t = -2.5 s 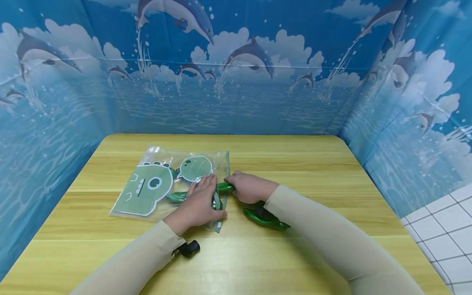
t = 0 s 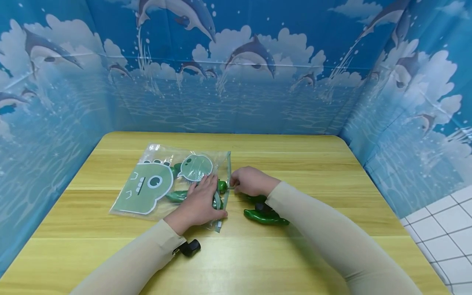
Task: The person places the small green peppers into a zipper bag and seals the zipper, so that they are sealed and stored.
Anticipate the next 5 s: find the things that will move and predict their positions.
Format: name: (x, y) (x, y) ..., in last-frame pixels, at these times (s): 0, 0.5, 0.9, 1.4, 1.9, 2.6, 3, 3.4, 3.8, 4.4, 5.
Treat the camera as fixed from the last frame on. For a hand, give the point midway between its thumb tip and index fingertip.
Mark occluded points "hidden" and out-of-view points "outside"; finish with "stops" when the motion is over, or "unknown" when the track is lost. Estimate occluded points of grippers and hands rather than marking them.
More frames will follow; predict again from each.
right hand: (239, 189) (236, 189) (232, 189) (237, 187) (232, 188) (229, 188) (229, 188) (229, 187) (237, 180) (250, 180) (261, 185)

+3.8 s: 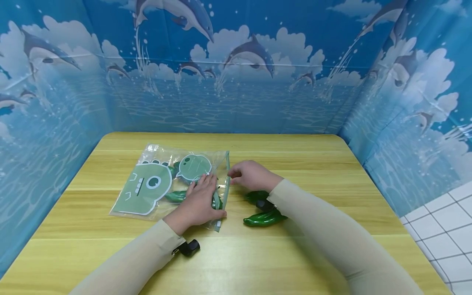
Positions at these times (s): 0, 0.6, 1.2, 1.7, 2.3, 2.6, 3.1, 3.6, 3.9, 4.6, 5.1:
plump green pepper: (257, 197) (257, 197) (257, 197) (257, 197) (267, 199) stops
right hand: (236, 180) (249, 179) (261, 185) (268, 190) (274, 197) stops

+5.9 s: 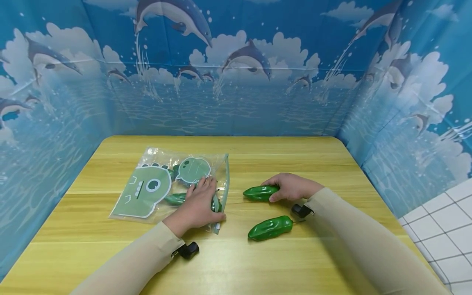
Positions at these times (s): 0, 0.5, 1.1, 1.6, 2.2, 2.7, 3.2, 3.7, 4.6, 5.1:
plump green pepper: (263, 193) (250, 183) (236, 181) (227, 184) (224, 186) (222, 186) (222, 186) (219, 187) stops
right hand: (272, 193) (260, 182) (248, 182) (239, 185) (234, 185) (233, 184) (235, 187) (230, 187) (234, 189) (240, 190)

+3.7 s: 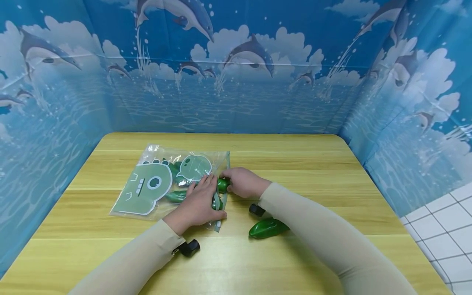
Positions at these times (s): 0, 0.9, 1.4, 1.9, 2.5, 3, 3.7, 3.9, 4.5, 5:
right hand: (231, 185) (235, 187) (242, 188) (235, 187) (233, 186) (230, 187) (228, 187) (230, 186) (241, 193) (256, 208)

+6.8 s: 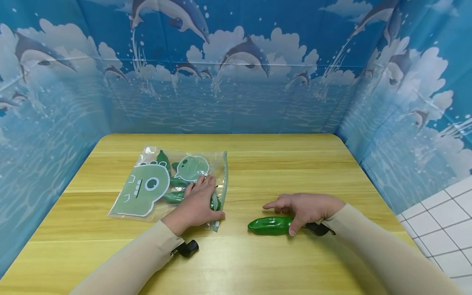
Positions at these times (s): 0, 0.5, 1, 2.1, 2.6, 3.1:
green pepper with long stem: (272, 225) (271, 224) (268, 221) (253, 198) (246, 189) (238, 179)
right hand: (283, 222) (283, 221) (282, 218) (266, 195) (258, 186) (251, 176)

